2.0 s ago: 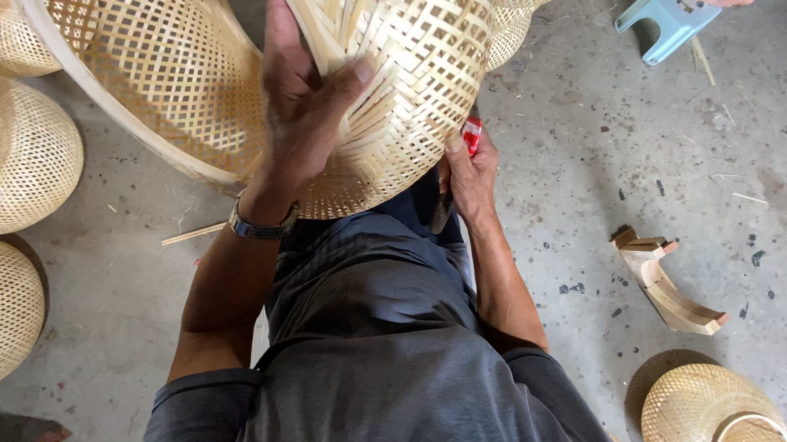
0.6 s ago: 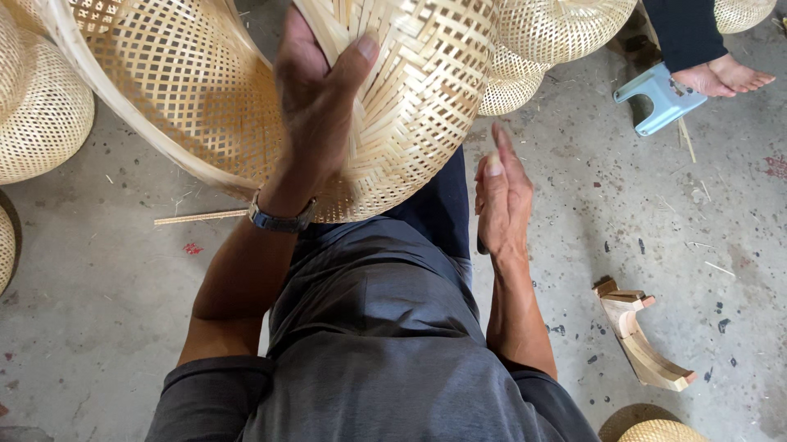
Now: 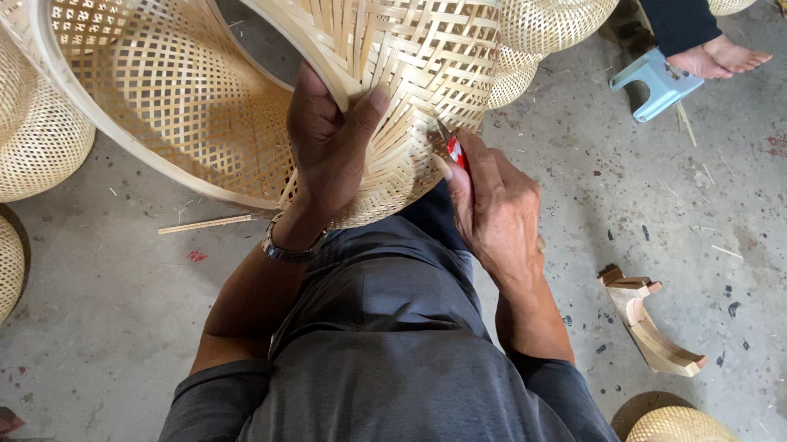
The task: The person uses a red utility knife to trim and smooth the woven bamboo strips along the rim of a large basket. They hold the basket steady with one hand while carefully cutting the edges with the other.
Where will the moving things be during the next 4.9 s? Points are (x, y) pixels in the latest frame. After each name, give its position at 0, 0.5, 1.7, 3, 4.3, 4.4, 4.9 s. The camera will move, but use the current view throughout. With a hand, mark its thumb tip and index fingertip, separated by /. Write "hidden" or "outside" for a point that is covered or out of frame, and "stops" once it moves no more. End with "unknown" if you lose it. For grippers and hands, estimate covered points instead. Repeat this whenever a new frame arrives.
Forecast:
knife with red-wrapped blade: (455, 151) (455, 144) (452, 153) (466, 136) (449, 140) (448, 141) (463, 153)
left hand: (378, 94)/(361, 65) (391, 103)/(374, 85) (386, 102)/(357, 81) (400, 103)/(378, 92) (398, 112)/(379, 97) (399, 114)/(378, 95) (365, 89)/(349, 70)
right hand: (441, 163)/(464, 131) (444, 156)/(467, 122) (441, 164)/(463, 133) (458, 146)/(475, 130) (440, 154)/(463, 118) (439, 156)/(463, 119) (435, 161)/(467, 120)

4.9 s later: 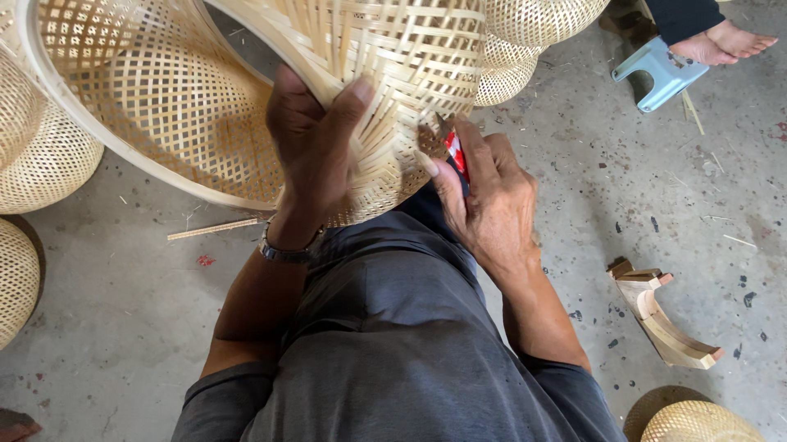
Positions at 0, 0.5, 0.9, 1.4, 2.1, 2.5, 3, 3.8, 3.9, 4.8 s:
knife with red-wrapped blade: (455, 151) (447, 144) (436, 132) (438, 130) (440, 128) (441, 126) (443, 124) (434, 119) stops
left hand: (355, 90)/(339, 72) (353, 91)/(338, 75) (372, 99)/(357, 86) (376, 103)/(360, 89) (379, 106)/(362, 95) (379, 107)/(363, 95) (380, 106)/(364, 95) (378, 97)/(360, 85) (376, 98)/(359, 78) (372, 81)/(380, 73)
right hand: (427, 160)/(458, 119) (435, 151)/(447, 122) (426, 148)/(448, 111) (430, 147)/(446, 113) (434, 144)/(445, 117) (435, 143)/(445, 121) (437, 138)/(447, 115) (427, 135)/(443, 93) (430, 134)/(442, 98) (422, 142)/(445, 101)

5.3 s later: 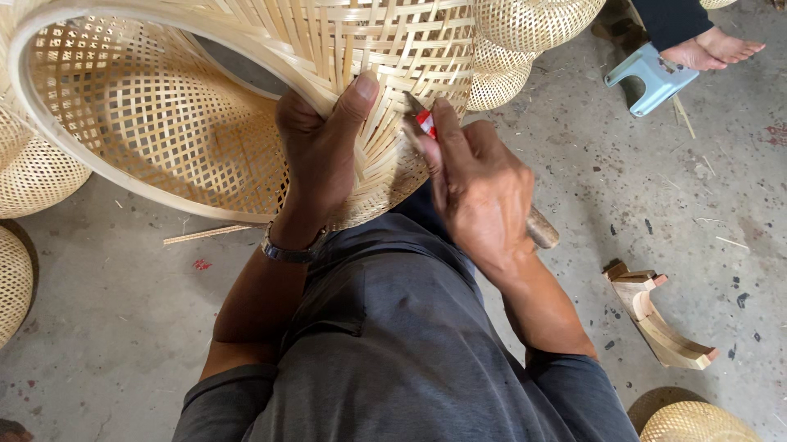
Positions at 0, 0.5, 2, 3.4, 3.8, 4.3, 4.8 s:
knife with red-wrapped blade: (427, 123) (422, 126) (438, 128) (431, 133) (436, 123) (446, 123) (443, 116)
left hand: (366, 81)/(374, 91) (369, 89)/(369, 72) (369, 119)/(374, 100) (372, 103)/(383, 99) (372, 102)/(385, 107) (371, 104)/(384, 96) (380, 97)/(388, 103)
right hand: (419, 137)/(439, 102) (412, 147)/(435, 101) (434, 147)/(434, 118) (423, 151)/(444, 125) (430, 137)/(447, 109) (438, 137)/(455, 115) (447, 132)/(467, 130)

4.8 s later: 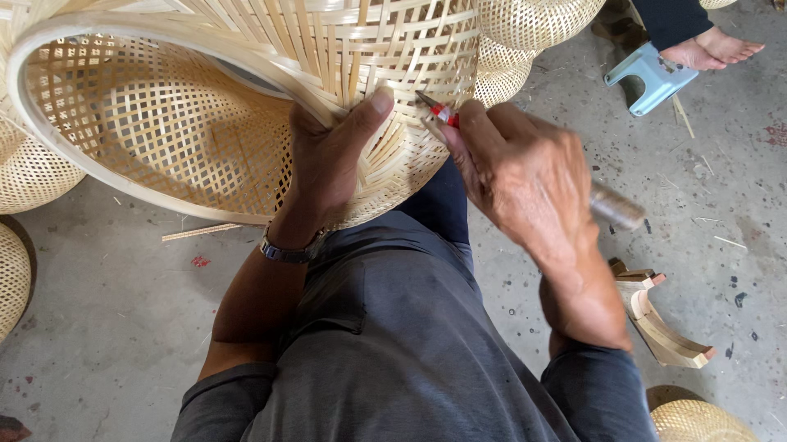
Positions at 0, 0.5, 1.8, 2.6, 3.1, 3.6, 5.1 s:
large woven bamboo basket: (242, 101) (240, 99) (237, 93) (227, 97) (224, 91) (219, 91) (226, 94)
knife with red-wrapped blade: (446, 115) (439, 112) (427, 103) (417, 115) (417, 121) (428, 136) (431, 129)
left hand: (384, 96)/(392, 101) (378, 93)/(375, 65) (361, 89)/(373, 77) (345, 100)/(346, 74) (317, 97)/(310, 53) (331, 86)/(337, 57) (367, 79)/(359, 57)
right hand: (450, 131)/(471, 130) (437, 132)/(469, 111) (427, 122)/(462, 117) (417, 125)/(438, 117) (411, 129)/(422, 116) (419, 144)/(428, 119) (427, 145)/(447, 113)

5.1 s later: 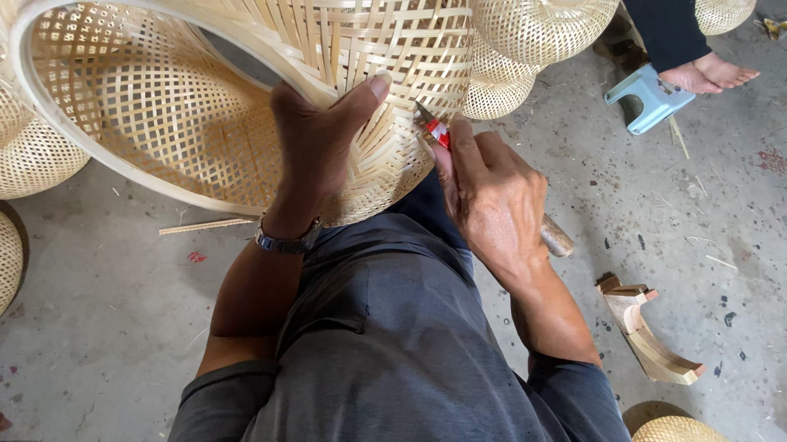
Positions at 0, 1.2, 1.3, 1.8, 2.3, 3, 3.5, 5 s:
large woven bamboo basket: (240, 91) (240, 90) (241, 92) (238, 86) (245, 87) (258, 92) stops
knife with red-wrapped blade: (439, 133) (443, 129) (442, 138) (478, 142) (465, 134) (462, 138) (475, 146) (454, 139)
left hand: (378, 82)/(371, 60) (384, 84)/(376, 65) (385, 89)/(380, 73) (362, 82)/(372, 61) (340, 82)/(359, 57) (353, 110)/(365, 84) (336, 114)/(343, 83) (354, 80)/(364, 116)
right hand: (435, 148)/(455, 117) (437, 146)/(461, 113) (437, 156)/(456, 129) (435, 137)/(449, 104) (425, 122)/(433, 98) (424, 130)/(428, 111) (440, 125)/(451, 110) (449, 151)/(470, 108)

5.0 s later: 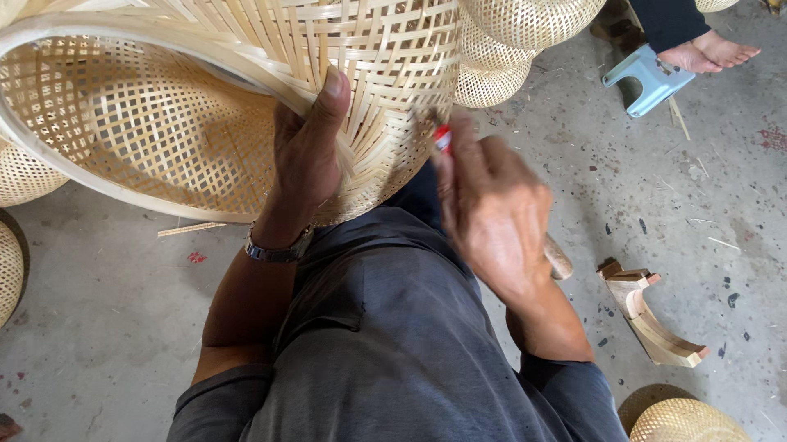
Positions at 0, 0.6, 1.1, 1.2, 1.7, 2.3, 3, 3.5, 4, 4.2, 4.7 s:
knife with red-wrapped blade: (443, 139) (434, 136) (438, 127) (439, 126) (435, 131) (438, 141) (432, 134) (432, 127) (457, 147) (450, 134) (442, 124)
left hand: (335, 81)/(348, 118) (341, 78)/(363, 98) (344, 83)/(369, 102) (344, 80)/(369, 96) (342, 80)/(366, 78) (340, 79)/(360, 99) (346, 82)/(358, 122) (341, 75)/(361, 85) (331, 72)/(341, 131) (333, 69)/(355, 106) (333, 79)/(356, 68)
right hand: (438, 151)/(458, 106) (430, 155)/(449, 111) (439, 141)/(452, 110) (439, 141)/(452, 110) (433, 146)/(445, 116) (433, 153)/(448, 123) (431, 151)/(448, 115) (430, 143)/(444, 107) (416, 154)/(436, 113) (406, 134)/(412, 101) (393, 124)/(409, 90)

